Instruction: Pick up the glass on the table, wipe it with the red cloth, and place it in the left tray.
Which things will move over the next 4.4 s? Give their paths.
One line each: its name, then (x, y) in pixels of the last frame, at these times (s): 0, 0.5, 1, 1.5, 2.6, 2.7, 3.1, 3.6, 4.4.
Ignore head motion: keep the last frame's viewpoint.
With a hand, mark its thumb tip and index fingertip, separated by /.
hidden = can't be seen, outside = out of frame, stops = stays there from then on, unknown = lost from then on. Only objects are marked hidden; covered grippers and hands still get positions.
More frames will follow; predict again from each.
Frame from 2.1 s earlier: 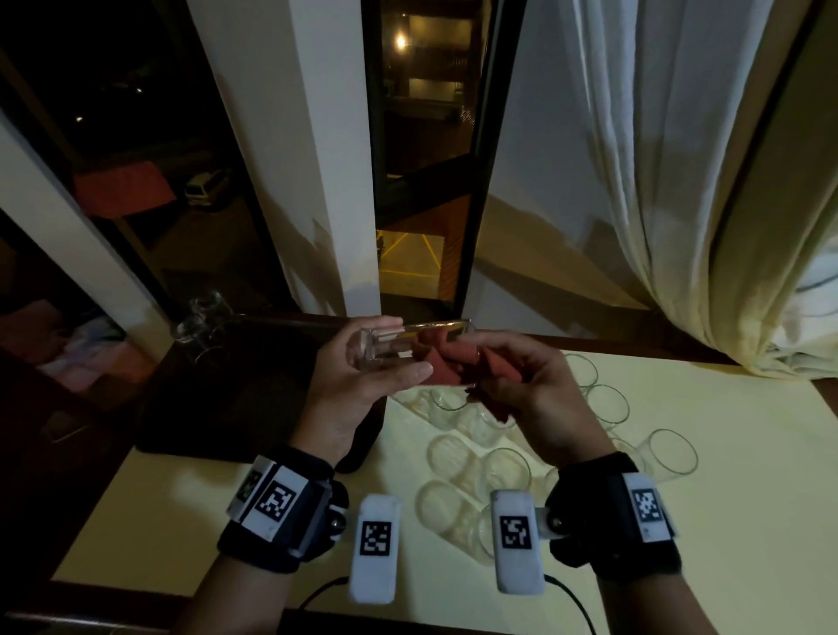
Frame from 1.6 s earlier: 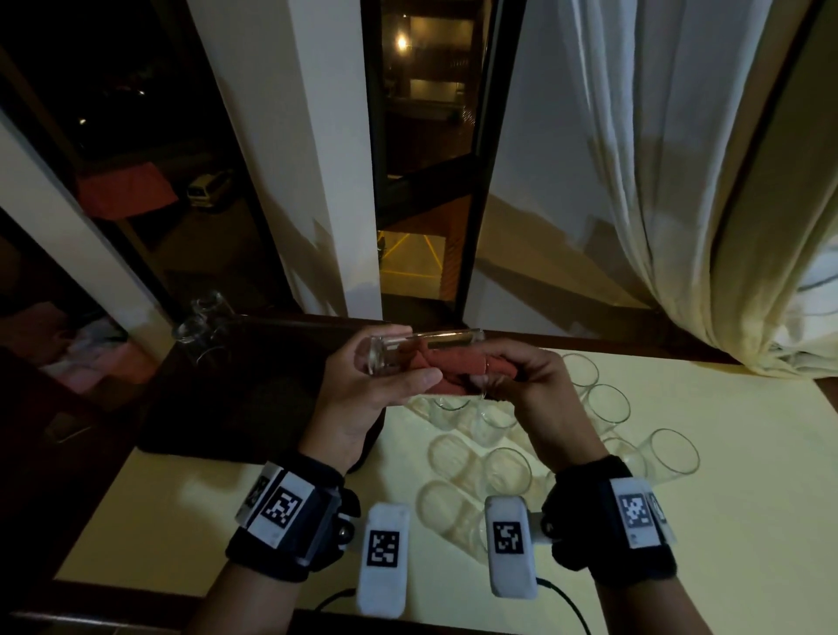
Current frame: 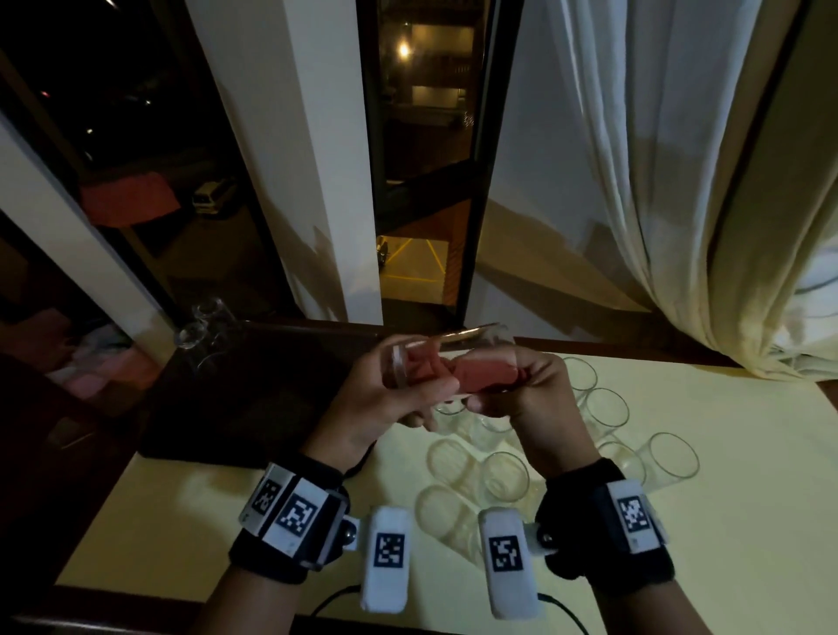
clear drinking glass: (452, 360) (451, 360) (436, 368) (434, 369) (429, 349) (434, 351) (433, 344) (436, 337) (446, 334)
red cloth: (461, 371) (457, 363) (440, 370) (438, 380) (433, 355) (438, 352) (438, 354) (439, 344) (450, 344)
left hand: (453, 394)/(437, 343) (467, 413)/(438, 328) (437, 412)/(422, 338) (445, 414)/(427, 338) (433, 377)/(417, 321) (440, 388)/(425, 321) (435, 374)/(423, 317) (443, 375)/(423, 316) (449, 371)/(434, 319)
right hand: (463, 410)/(461, 365) (462, 401)/(461, 355) (446, 399)/(439, 361) (455, 413)/(439, 370) (440, 386)/(436, 349) (442, 370)/(438, 342) (443, 378)/(442, 348) (443, 371)/(447, 339) (453, 378)/(462, 343)

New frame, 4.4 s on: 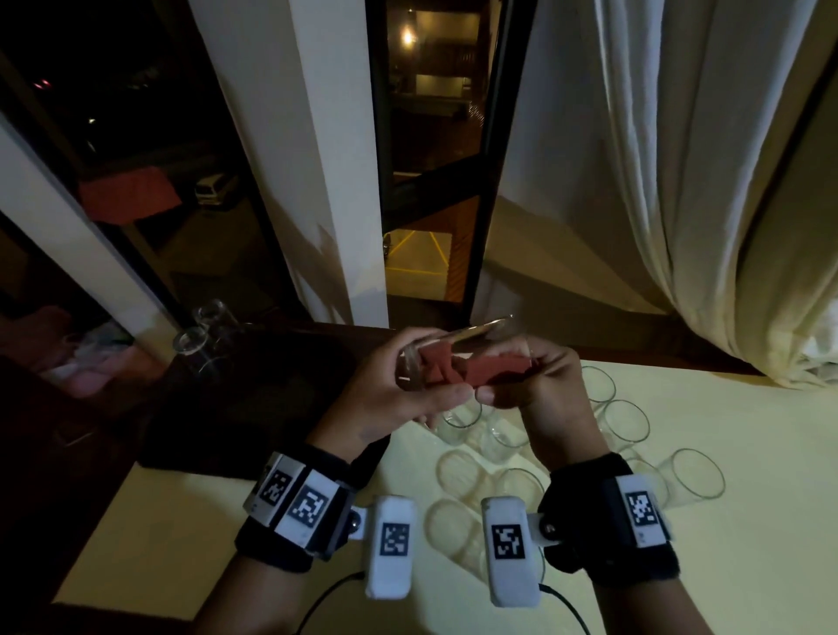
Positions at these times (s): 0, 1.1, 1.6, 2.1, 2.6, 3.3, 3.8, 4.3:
clear drinking glass: (465, 355) (443, 370) (436, 368) (429, 376) (426, 375) (418, 369) (378, 369) (321, 373)
red cloth: (470, 367) (458, 371) (454, 366) (445, 375) (441, 370) (442, 369) (417, 371) (381, 378)
left hand: (469, 398)/(450, 336) (449, 390)/(437, 346) (448, 388)/(430, 340) (454, 407)/(429, 346) (445, 410)/(427, 336) (442, 406)/(419, 337) (404, 393)/(400, 342) (364, 388)/(362, 344)
right hand: (472, 402)/(483, 367) (459, 410)/(461, 373) (458, 402)/(459, 369) (450, 403)/(455, 373) (446, 399)/(450, 368) (447, 397)/(452, 364) (421, 405)/(424, 370) (391, 409)/(382, 372)

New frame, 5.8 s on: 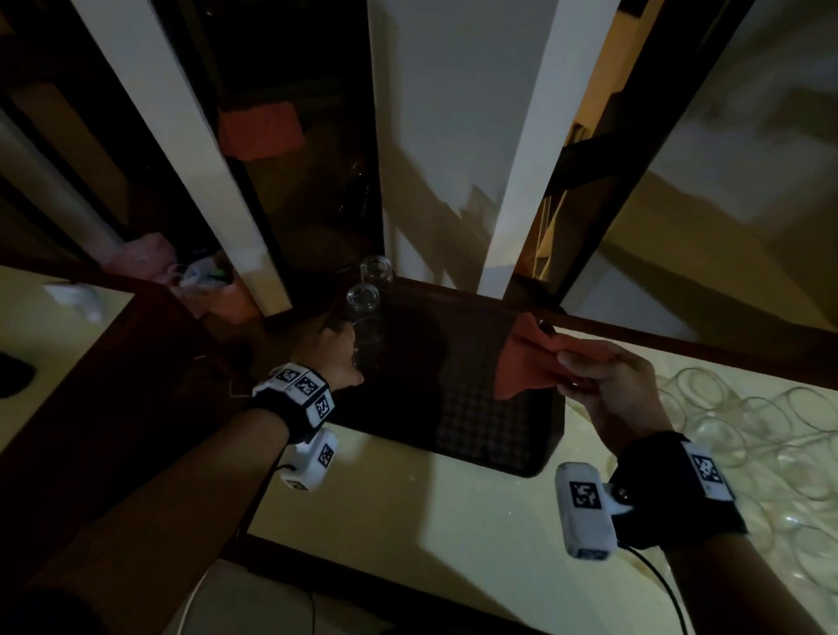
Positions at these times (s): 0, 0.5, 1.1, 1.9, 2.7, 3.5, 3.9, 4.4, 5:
red cloth: (540, 357) (538, 361) (599, 396) outside outside outside (826, 433) outside outside
clear drinking glass: (751, 515) (751, 515) (751, 515) (751, 515) (740, 510) (796, 432) (785, 425) (822, 435) outside
left hand: (360, 377)/(348, 335) (358, 364)/(333, 326) (371, 361)/(338, 312) (752, 603)/(706, 492) (762, 542)/(716, 474) (831, 398)/(780, 381) outside/(762, 359) outside/(811, 372) outside
right hand: (556, 361)/(569, 346) (553, 361)/(563, 352) (629, 402)/(628, 385) outside outside outside (828, 422)/(801, 377) (835, 485)/(813, 376) outside

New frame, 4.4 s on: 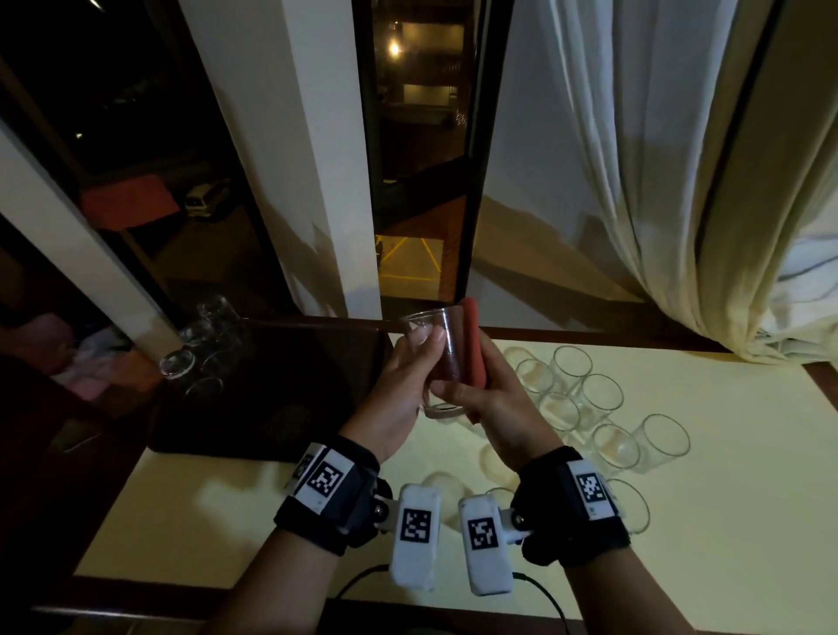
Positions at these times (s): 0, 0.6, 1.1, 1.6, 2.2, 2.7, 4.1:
red cloth: (469, 348) (489, 363) (501, 361) (500, 361) (504, 358) (508, 366) (649, 383)
clear drinking glass: (439, 361) (459, 375) (466, 374) (467, 377) (475, 375) (477, 385) (605, 399)
left hand: (442, 324)/(451, 321) (472, 343)/(476, 332) (485, 349)/(472, 322) (484, 347)/(437, 314) (491, 351)/(463, 317) (485, 363)/(479, 333) (670, 390)/(555, 319)
right hand: (434, 393)/(443, 322) (451, 418)/(455, 342) (459, 415)/(466, 333) (452, 416)/(473, 329) (472, 417)/(474, 329) (474, 425)/(477, 335) (591, 455)/(620, 325)

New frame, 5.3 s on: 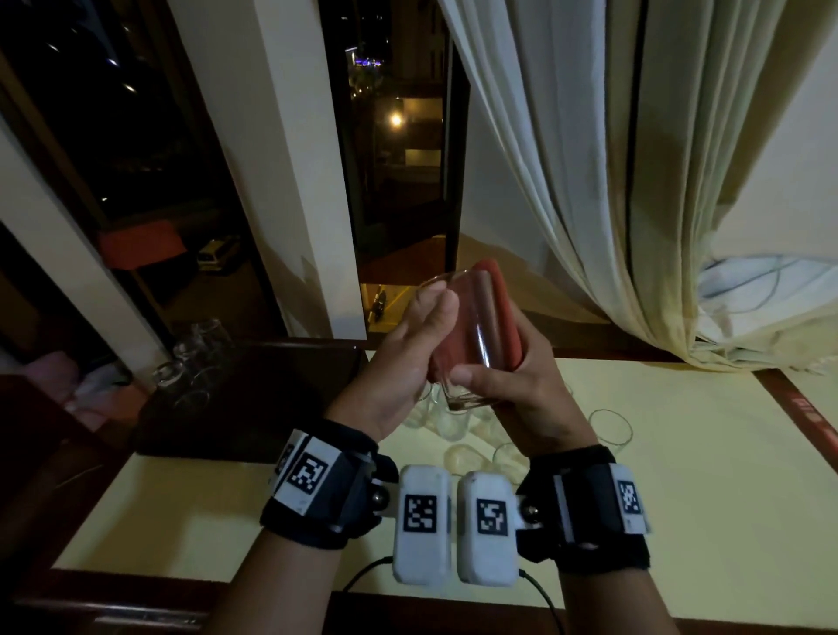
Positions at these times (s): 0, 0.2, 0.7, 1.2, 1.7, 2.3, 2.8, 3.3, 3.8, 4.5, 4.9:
red cloth: (487, 322) (494, 325) (504, 348) (510, 342) (515, 336) (504, 351) (518, 350) (522, 359) (526, 351) (509, 346) (503, 340)
clear drinking glass: (463, 339) (469, 345) (481, 367) (483, 359) (487, 352) (472, 373) (489, 371) (496, 371) (498, 363) (488, 368) (486, 362)
left hand: (462, 292)/(454, 280) (461, 299)/(467, 287) (474, 327)/(476, 310) (489, 331)/(473, 309) (490, 326)/(463, 300) (487, 351)/(439, 306) (501, 344)/(473, 315) (511, 345)/(444, 308) (511, 333)/(457, 311) (495, 340)/(449, 317) (481, 342)/(452, 324)
right hand: (452, 377)/(459, 296) (448, 380)/(470, 293) (459, 398)/(474, 321) (458, 398)/(480, 314) (464, 389)/(488, 303) (452, 406)/(477, 318) (472, 401)/(485, 324) (498, 407)/(491, 328) (507, 401)/(490, 324) (477, 400)/(487, 314) (477, 392)/(474, 319)

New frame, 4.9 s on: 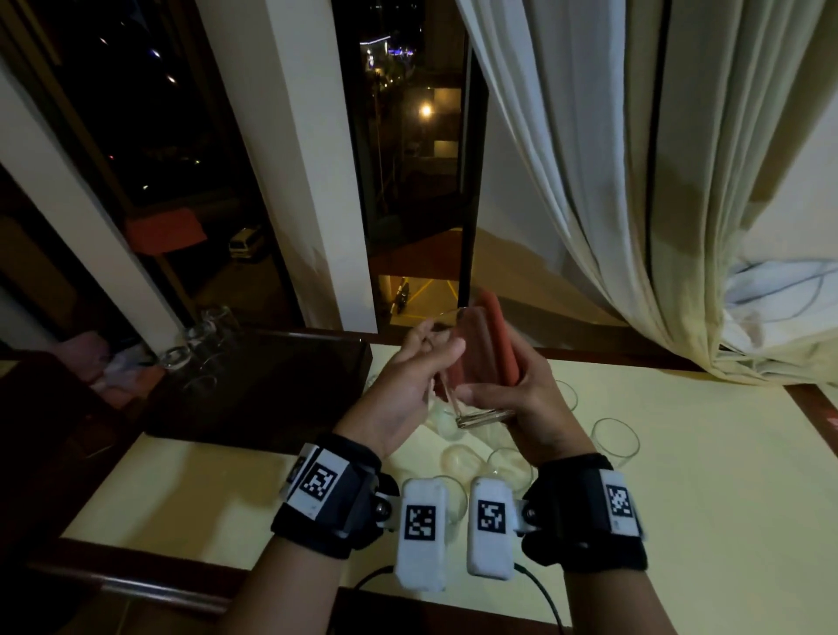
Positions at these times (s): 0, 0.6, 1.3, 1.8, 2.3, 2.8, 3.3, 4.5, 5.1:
red cloth: (490, 343) (449, 327) (438, 324) (426, 326) (427, 329) (453, 319) (446, 306) (441, 314) (436, 312)
clear drinking glass: (473, 365) (433, 356) (422, 339) (410, 342) (406, 338) (412, 337) (397, 325) stops
left hand: (467, 344)/(444, 323) (443, 325)/(408, 308) (423, 304)/(425, 302) (411, 307)/(413, 307) (421, 321)/(417, 304) (405, 370)/(392, 295) (401, 356)/(382, 299) (408, 361)/(387, 306) (408, 359)/(385, 306)
right hand: (455, 397)/(463, 319) (409, 379)/(424, 304) (416, 368)/(413, 306) (396, 372)/(405, 310) (402, 375)/(403, 318) (448, 379)/(430, 308) (456, 286)/(434, 285) (475, 280)/(429, 293) (472, 284)/(419, 294)

